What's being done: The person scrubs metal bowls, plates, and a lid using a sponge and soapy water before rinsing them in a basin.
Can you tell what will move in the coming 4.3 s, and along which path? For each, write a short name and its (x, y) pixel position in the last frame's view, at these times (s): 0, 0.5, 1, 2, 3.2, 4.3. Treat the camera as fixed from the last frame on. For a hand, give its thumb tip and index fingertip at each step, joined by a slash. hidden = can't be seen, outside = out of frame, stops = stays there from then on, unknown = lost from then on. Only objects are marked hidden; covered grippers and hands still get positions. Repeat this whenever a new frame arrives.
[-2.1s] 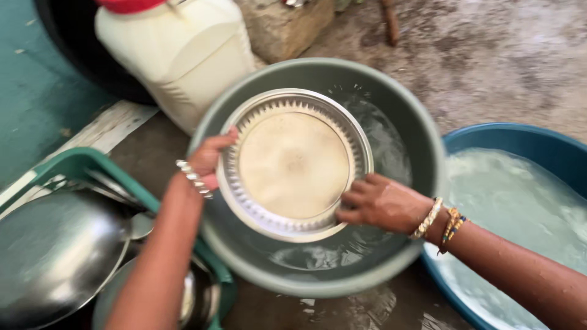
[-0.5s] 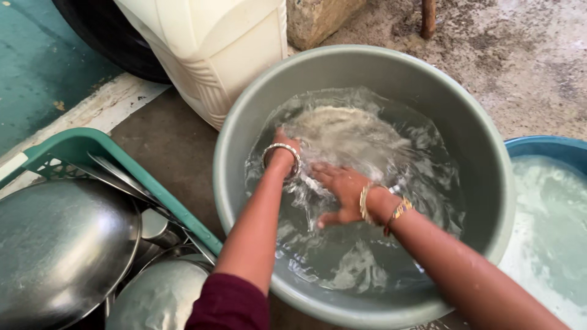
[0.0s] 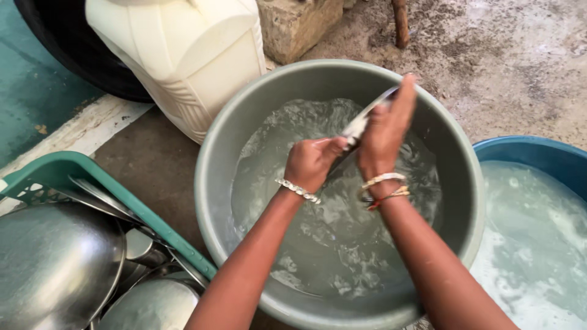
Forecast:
round steel plate with fluted rim: (364, 124) (296, 83) (342, 179) (308, 153) (45, 276) (45, 276)
left hand: (342, 141)/(337, 141) (215, 99)/(245, 93) (300, 131)/(297, 147) (264, 145)/(262, 141) (110, 243)/(47, 258) (437, 239)/(419, 222)
right hand: (367, 111)/(398, 84) (340, 166)/(332, 162) (381, 143)/(387, 136) (376, 156)/(397, 135) (226, 268)/(212, 223) (442, 286)/(440, 280)

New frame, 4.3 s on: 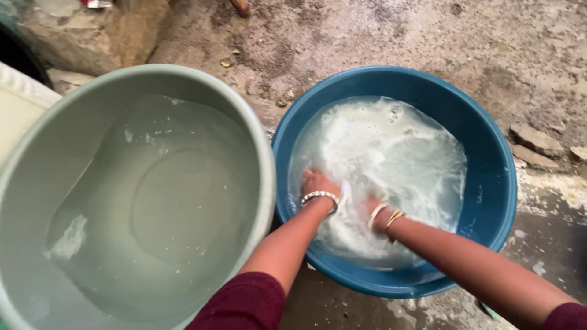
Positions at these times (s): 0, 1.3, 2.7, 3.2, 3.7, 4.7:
small metal tea strainer: hidden hidden (322, 120) (201, 193) (165, 158) (160, 149)
left hand: (333, 182)/(317, 172) (353, 203)/(331, 184) (298, 108)/(316, 111) (191, 193)/(194, 182) (154, 163)/(158, 153) (149, 148)/(157, 144)
right hand: (368, 216)/(367, 210) (380, 190)/(390, 193) (357, 154)/(361, 139) (242, 191)/(249, 176) (196, 171)/(207, 160) (201, 164)/(209, 155)

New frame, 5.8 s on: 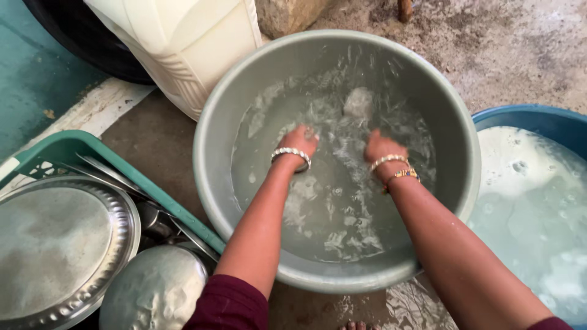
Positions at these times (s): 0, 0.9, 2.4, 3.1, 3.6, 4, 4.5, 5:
small metal tea strainer: (360, 105) (152, 235) hidden hidden hidden hidden hidden hidden
left hand: (317, 135)/(309, 130) (111, 216)/(127, 208) outside outside outside outside outside outside
right hand: (370, 135)/(376, 122) (247, 267)/(230, 233) outside outside outside outside outside outside

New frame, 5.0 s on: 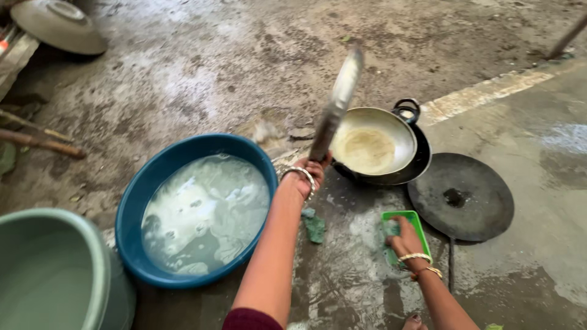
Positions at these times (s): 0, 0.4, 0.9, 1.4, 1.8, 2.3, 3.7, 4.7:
round steel plate with fluted rim: (337, 104) (326, 264) (325, 290) (326, 289) (323, 288) (328, 293) (332, 302) (334, 280)
blue-green scrubbing sponge: (392, 229) (405, 223) hidden hidden hidden outside hidden (346, 288)
left hand: (315, 158)/(324, 155) (271, 270)/(275, 258) (277, 281)/(271, 270) (277, 283)/(275, 273) (274, 281)/(273, 273) (275, 279)/(279, 273) (288, 287)/(283, 288) outside/(339, 319)
right hand: (390, 240)/(395, 219) (420, 218)/(399, 214) (337, 299)/(334, 269) (317, 326)/(313, 303) (343, 300)/(347, 291) (292, 328)/(284, 295) (300, 271)/(290, 267) (352, 276)/(355, 266)

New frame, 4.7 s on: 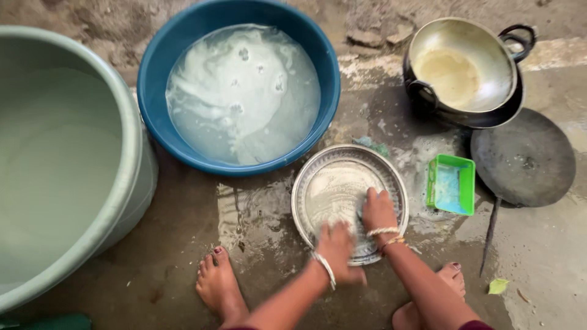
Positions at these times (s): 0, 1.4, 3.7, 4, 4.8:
round steel plate with fluted rim: (349, 204) (380, 196) (374, 179) (371, 142) (396, 103)
blue-green scrubbing sponge: (361, 213) hidden hidden hidden (431, 125)
left hand: (360, 280)/(349, 237) (349, 172)/(342, 182) (319, 162)/(319, 171) (326, 140)/(324, 150) (361, 148)/(321, 150)
right hand: (368, 203)/(373, 195) (392, 136)/(372, 119) (403, 187)/(405, 183) (350, 179)/(366, 152) (421, 114)/(425, 121)

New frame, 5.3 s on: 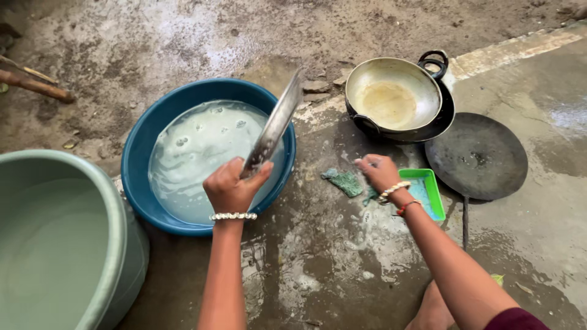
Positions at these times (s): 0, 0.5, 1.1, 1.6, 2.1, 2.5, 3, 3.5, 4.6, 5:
round steel plate with fluted rim: (274, 124) (239, 149) stops
blue-green scrubbing sponge: (372, 179) (413, 187) (460, 197) (419, 237) (424, 223) (427, 214) (431, 203) (435, 199) (373, 217) (348, 224)
flat black griddle pan with long handle: (477, 157) (477, 157) (478, 144) (446, 172) (417, 175) (338, 199) (327, 210) (329, 209) (317, 199) (305, 198)
left hand: (270, 165)/(242, 178) (294, 196)/(287, 186) (402, 223)/(404, 229) (408, 184)/(408, 199) (361, 210)/(351, 211) (291, 244)/(292, 236) (294, 252)/(289, 245) (302, 245)/(289, 245) (304, 239)/(296, 241) (303, 236)/(298, 241)
right hand: (358, 161)/(367, 173) (421, 184)/(433, 183) (451, 179)/(452, 184) (402, 208)/(408, 227) (417, 211)/(419, 207) (437, 192)/(455, 193) (434, 193)/(440, 182) (441, 199)/(437, 190) (322, 221)/(321, 194) (339, 221)/(334, 195)

